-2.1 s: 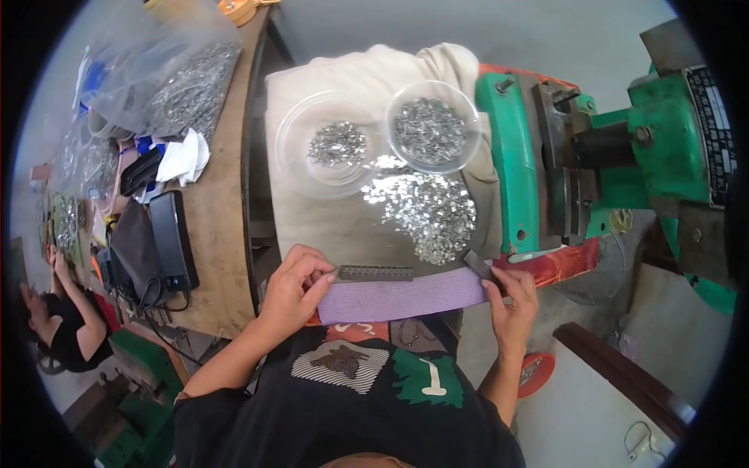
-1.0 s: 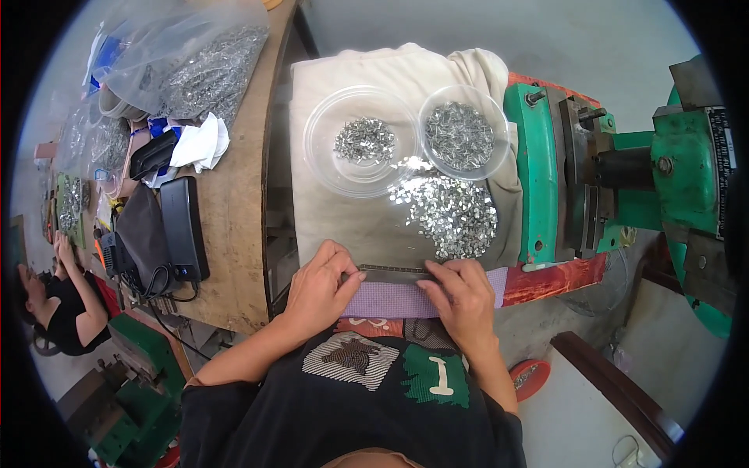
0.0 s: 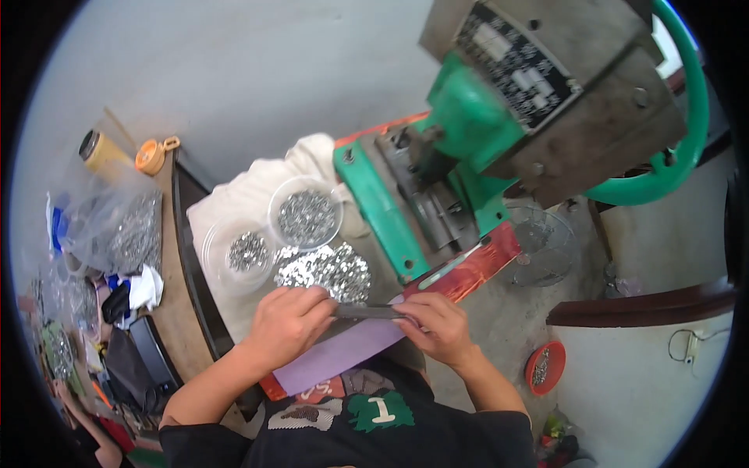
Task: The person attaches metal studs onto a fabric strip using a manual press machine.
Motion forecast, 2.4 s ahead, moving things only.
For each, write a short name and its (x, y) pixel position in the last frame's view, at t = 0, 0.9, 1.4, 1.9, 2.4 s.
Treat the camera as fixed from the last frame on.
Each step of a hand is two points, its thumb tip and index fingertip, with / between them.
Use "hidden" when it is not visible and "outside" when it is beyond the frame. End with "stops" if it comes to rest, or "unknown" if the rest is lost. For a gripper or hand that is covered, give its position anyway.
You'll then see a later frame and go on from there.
dark metal jig plate with holes: (365, 309) (468, 266) (454, 215) (448, 212) (439, 201)
plain dark metal cover bar: (365, 312) (482, 267) (463, 212) (452, 208) (443, 199)
left hand: (328, 320)/(332, 307) (437, 239)/(433, 233) (405, 248)/(433, 218) (406, 252)/(433, 219) (428, 262)/(403, 192)
right hand: (397, 324)/(398, 309) (460, 283)/(471, 273) (465, 221)/(463, 210) (455, 206)/(456, 206) (461, 208)/(456, 203)

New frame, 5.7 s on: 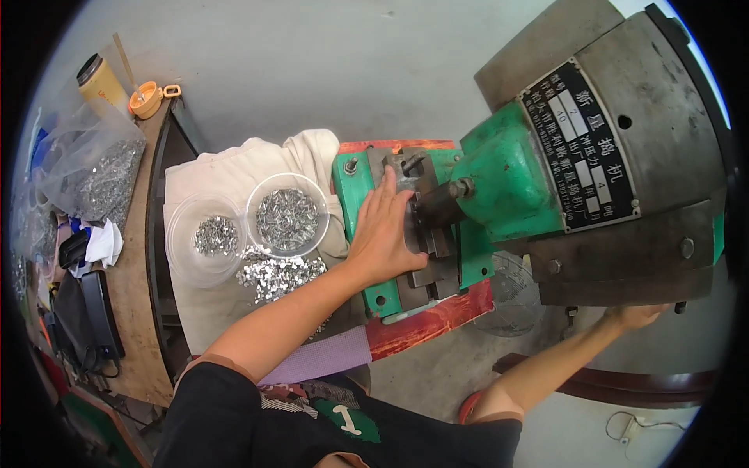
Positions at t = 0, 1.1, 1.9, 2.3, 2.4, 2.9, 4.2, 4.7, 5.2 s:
dark metal jig plate with holes: (437, 236) (430, 263) (428, 273) (426, 338) (393, 347) (219, 238) (272, 374) (270, 366) (262, 366)
plain dark metal cover bar: (440, 235) (435, 260) (434, 270) (433, 335) (400, 343) (226, 231) (363, 329) stops
green press handwheel: (709, 175) (656, 179) stops
left hand: (419, 256)/(408, 192) (421, 295)/(415, 221) (387, 312)/(379, 284) (367, 325)/(368, 309) (363, 318)/(369, 301) (227, 241)/(231, 228) (280, 387)/(268, 367) (268, 377)/(255, 365) (261, 345)/(256, 337)
right hand: (656, 289)/(664, 281) (462, 253)/(462, 245) (438, 292)/(450, 303) (447, 355)/(450, 348) (424, 358)/(427, 350) (270, 225)/(269, 203) (384, 324)/(396, 315) (289, 342)/(290, 335) (276, 324)/(279, 321)

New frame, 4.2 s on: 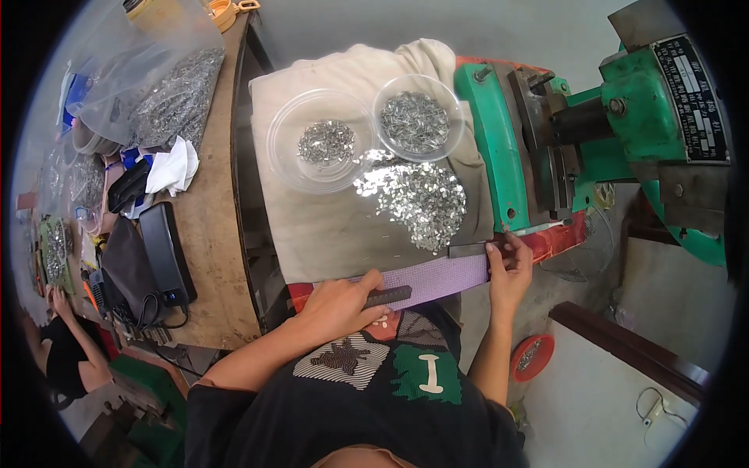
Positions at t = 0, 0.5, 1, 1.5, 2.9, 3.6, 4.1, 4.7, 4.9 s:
dark metal jig plate with holes: (382, 297) (384, 287) (375, 287) (375, 287) (375, 287) (375, 287) (370, 289) (389, 286) (393, 286)
left hand: (384, 313)/(371, 291) (372, 302)/(359, 289) (368, 265)/(364, 257) (371, 199)/(367, 193) (355, 243)/(356, 232) (347, 246)/(345, 239) (343, 303)/(346, 290) (364, 300)/(362, 285) (369, 298)/(368, 284)
right hand: (492, 245)/(504, 236) (401, 260)/(404, 252) (388, 241)/(393, 236) (422, 166)/(429, 162) (377, 282)/(382, 277) (382, 218)/(383, 212) (382, 279)/(378, 265) (412, 249)/(411, 238) (402, 236)/(401, 227)

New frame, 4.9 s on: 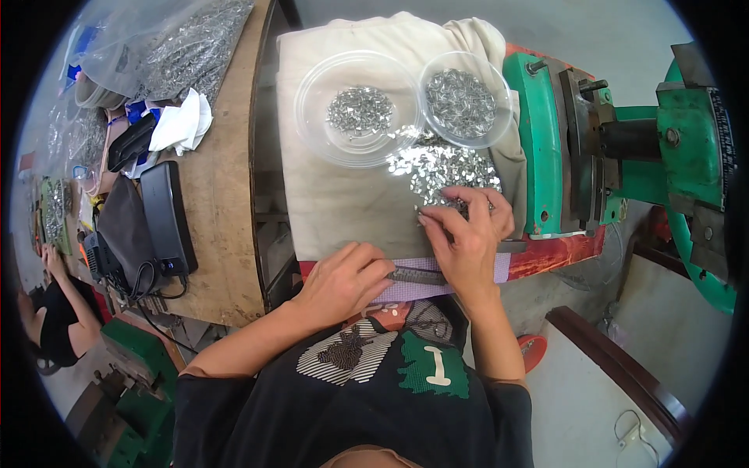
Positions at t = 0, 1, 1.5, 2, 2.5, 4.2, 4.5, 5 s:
right hand: (428, 223)/(429, 214) (414, 217)/(416, 208) (411, 257)/(418, 254) (426, 237)/(429, 229) (421, 241)/(428, 236) (426, 220)/(427, 212) (425, 268)/(430, 263) (432, 238)/(436, 212)

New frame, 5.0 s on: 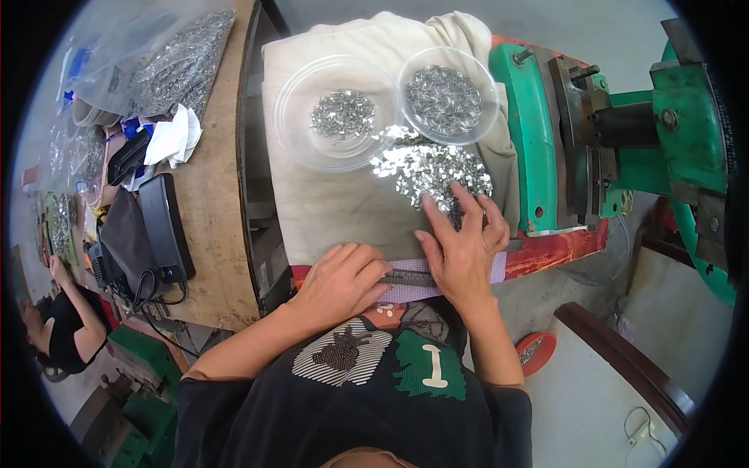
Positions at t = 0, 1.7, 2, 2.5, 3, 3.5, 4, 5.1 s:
left hand: (384, 290)/(384, 272) (365, 246)/(367, 234) (360, 249)/(364, 239) (373, 258)/(372, 249) (392, 288)/(395, 275) (379, 290)/(380, 273) (384, 287)/(383, 279) (388, 289)/(386, 275)
right hand: (425, 239)/(427, 213) (434, 242)/(436, 235) (418, 233)/(418, 226) (399, 236)/(402, 231) (414, 287)/(418, 280) (405, 230)/(408, 225) (420, 277)/(422, 267) (412, 287)/(413, 280)

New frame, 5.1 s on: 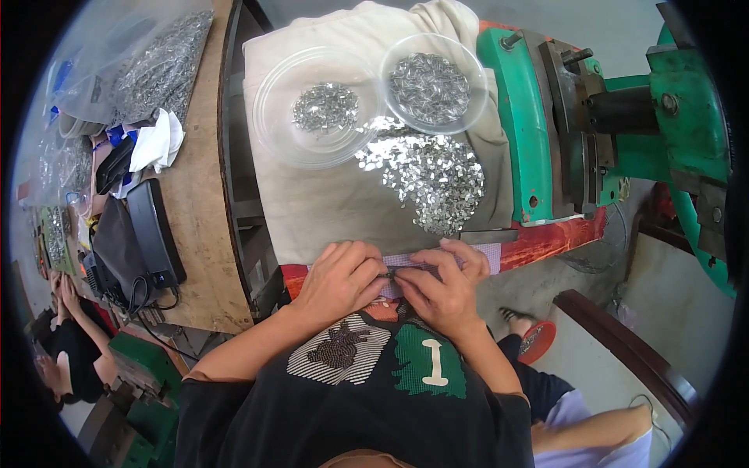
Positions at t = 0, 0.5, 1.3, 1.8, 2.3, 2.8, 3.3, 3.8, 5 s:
left hand: (381, 284)/(378, 271) (383, 286)/(380, 272) (379, 283)/(377, 267) (365, 284)/(363, 272) (372, 285)/(373, 268) (383, 284)/(383, 269) (392, 285)/(389, 272) (391, 284)/(387, 274) (365, 287)/(358, 270)
right hand: (405, 282)/(406, 275) (421, 230)/(423, 223) (416, 241)/(418, 232) (417, 246)/(419, 240) (424, 257)/(425, 248) (421, 233)/(425, 226) (416, 278)/(416, 271) (420, 228)/(423, 222) (415, 286)/(419, 273)

